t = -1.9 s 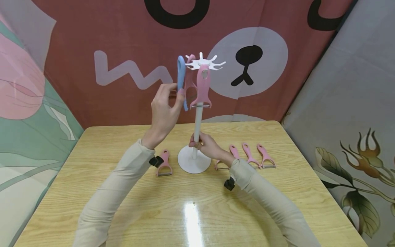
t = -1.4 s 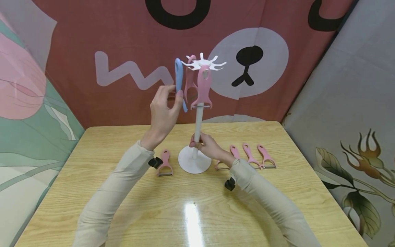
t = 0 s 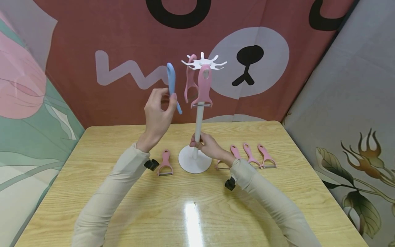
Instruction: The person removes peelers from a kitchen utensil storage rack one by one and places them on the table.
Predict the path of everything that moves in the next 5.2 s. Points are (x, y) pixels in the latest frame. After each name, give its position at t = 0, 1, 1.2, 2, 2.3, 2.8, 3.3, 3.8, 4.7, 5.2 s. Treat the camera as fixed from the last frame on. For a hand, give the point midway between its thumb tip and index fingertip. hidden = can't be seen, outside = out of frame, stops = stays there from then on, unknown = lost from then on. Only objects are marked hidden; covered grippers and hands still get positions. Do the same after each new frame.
blue peeler: (172, 87) (168, 90) (168, 90) (164, 94) (164, 96) (163, 98) (162, 100) (160, 103) (159, 107) (156, 111)
left hand: (175, 95) (171, 96) (170, 96) (167, 101) (166, 102) (165, 104) (163, 105) (162, 109) (161, 112) (158, 117)

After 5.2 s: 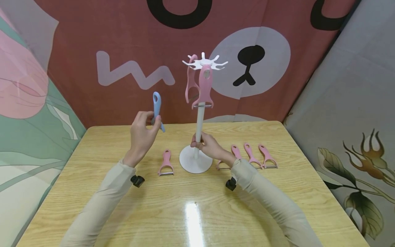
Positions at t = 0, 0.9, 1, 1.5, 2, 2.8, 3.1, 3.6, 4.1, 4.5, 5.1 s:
blue peeler: (157, 111) (154, 115) (153, 117) (151, 121) (150, 128) (149, 139) (149, 142) (148, 145) (148, 149) (148, 153) (149, 158)
left hand: (159, 117) (155, 121) (154, 122) (153, 126) (151, 133) (149, 144) (149, 147) (149, 150) (148, 155) (148, 159) (148, 164)

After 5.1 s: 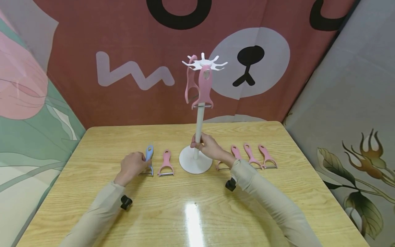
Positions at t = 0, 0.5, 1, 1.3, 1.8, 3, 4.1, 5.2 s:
blue peeler: (149, 158) (150, 161) (150, 161) (150, 160) (150, 161) (152, 166) stops
left hand: (148, 165) (149, 167) (150, 166) (149, 165) (149, 163) (150, 154) (154, 150) (159, 145)

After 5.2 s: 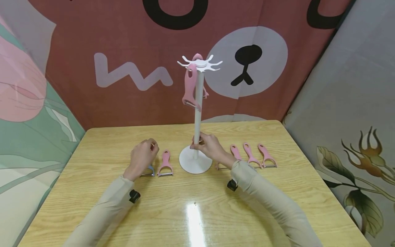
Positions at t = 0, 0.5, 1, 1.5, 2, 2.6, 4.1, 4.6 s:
left hand: (158, 145) (160, 141) (163, 135) (165, 131) (167, 126) (168, 121) (171, 109) (175, 101)

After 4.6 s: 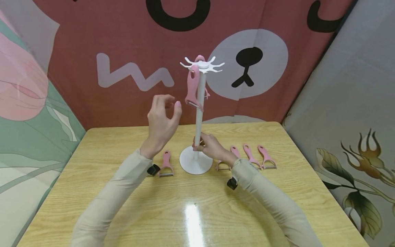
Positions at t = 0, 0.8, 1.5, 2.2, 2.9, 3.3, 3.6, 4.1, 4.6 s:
pink peeler: (193, 87) (193, 87) (192, 87) (192, 87) (190, 84) (188, 83) (188, 83) (186, 84) (183, 85)
left hand: (177, 101) (188, 95) (194, 95) (192, 94) (191, 92) (191, 91) (190, 92) (189, 92) (185, 93)

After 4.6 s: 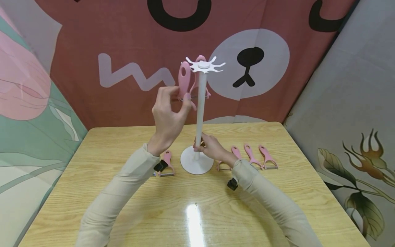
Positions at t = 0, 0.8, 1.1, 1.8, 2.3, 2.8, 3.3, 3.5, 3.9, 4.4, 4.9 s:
pink peeler: (184, 85) (173, 88) (169, 89) (163, 92) (156, 96) (153, 104) (149, 109) (147, 111) (143, 114) (141, 117) (137, 121)
left hand: (186, 93) (176, 95) (172, 96) (165, 98) (159, 102) (155, 109) (151, 114) (149, 116) (144, 119) (143, 122) (139, 126)

